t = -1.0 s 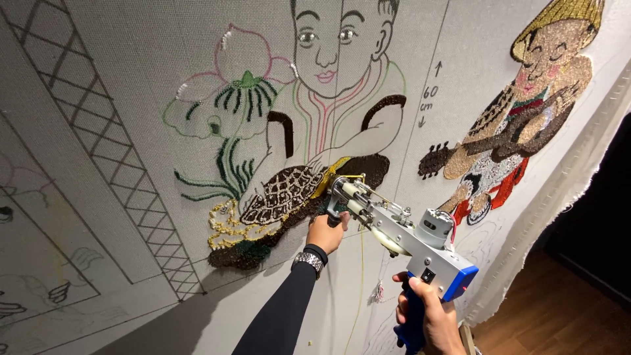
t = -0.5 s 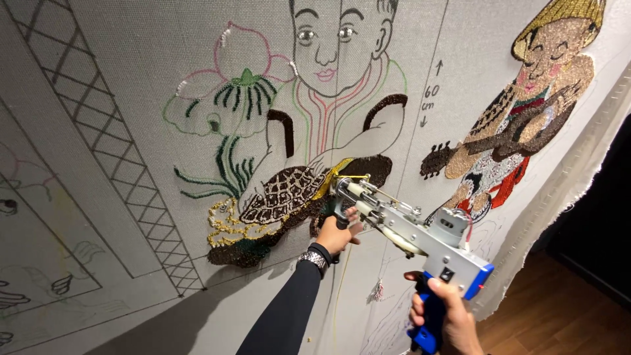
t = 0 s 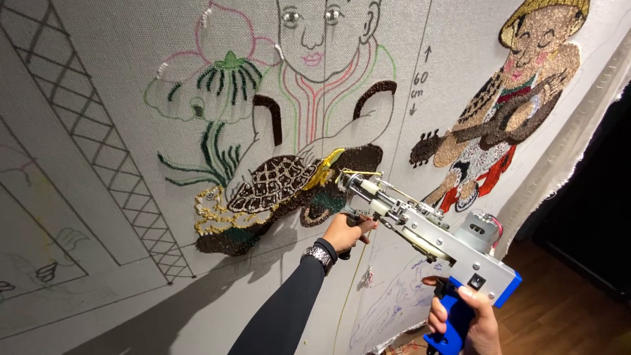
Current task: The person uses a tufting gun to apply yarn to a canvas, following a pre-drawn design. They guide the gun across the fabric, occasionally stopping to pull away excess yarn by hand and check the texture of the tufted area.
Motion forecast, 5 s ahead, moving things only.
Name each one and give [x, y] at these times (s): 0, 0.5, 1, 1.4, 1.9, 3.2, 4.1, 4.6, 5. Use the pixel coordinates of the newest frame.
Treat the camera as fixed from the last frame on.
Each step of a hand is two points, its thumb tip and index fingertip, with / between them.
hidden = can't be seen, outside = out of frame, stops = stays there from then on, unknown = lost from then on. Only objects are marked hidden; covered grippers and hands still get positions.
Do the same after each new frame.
silver and blue tufting gun: [444, 244] [431, 243] [415, 239] [331, 236] [299, 267] [314, 273] [317, 276] [320, 278] [321, 281]
left hand: [375, 224]/[372, 228] [368, 229]/[364, 228] [346, 235]/[351, 229] [281, 261]/[285, 260] [259, 296]/[263, 292] [271, 297]/[272, 302] [273, 300]/[275, 305] stops
right hand: [464, 289]/[426, 281] [449, 285]/[417, 283] [457, 274]/[422, 278] [415, 185]/[389, 188] [324, 194]/[327, 174] [325, 194]/[330, 172] [322, 202]/[327, 171] [326, 208]/[329, 173] [327, 208]/[329, 174]

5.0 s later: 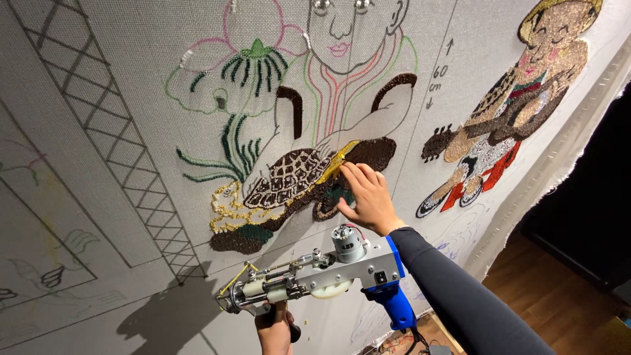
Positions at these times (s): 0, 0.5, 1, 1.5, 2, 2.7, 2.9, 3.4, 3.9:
silver and blue tufting gun: [330, 275] [333, 278] [331, 280] [351, 258] [400, 236] [449, 238] [461, 241] [452, 232] [447, 229]
left hand: [283, 296]/[285, 304] [284, 298]/[287, 305] [282, 301]/[285, 306] [299, 281]/[302, 288] [335, 251]/[339, 259] [378, 233]/[372, 242] [389, 229]/[385, 230] [383, 223]/[379, 222] [379, 221]/[378, 221]
right hand: [341, 201]/[344, 167] [342, 201]/[345, 165] [344, 203]/[345, 166] [423, 218]/[390, 233] [441, 270]/[427, 276] [480, 283]/[464, 289] [478, 284]/[466, 289] [467, 272]/[455, 276] [460, 267]/[449, 273]

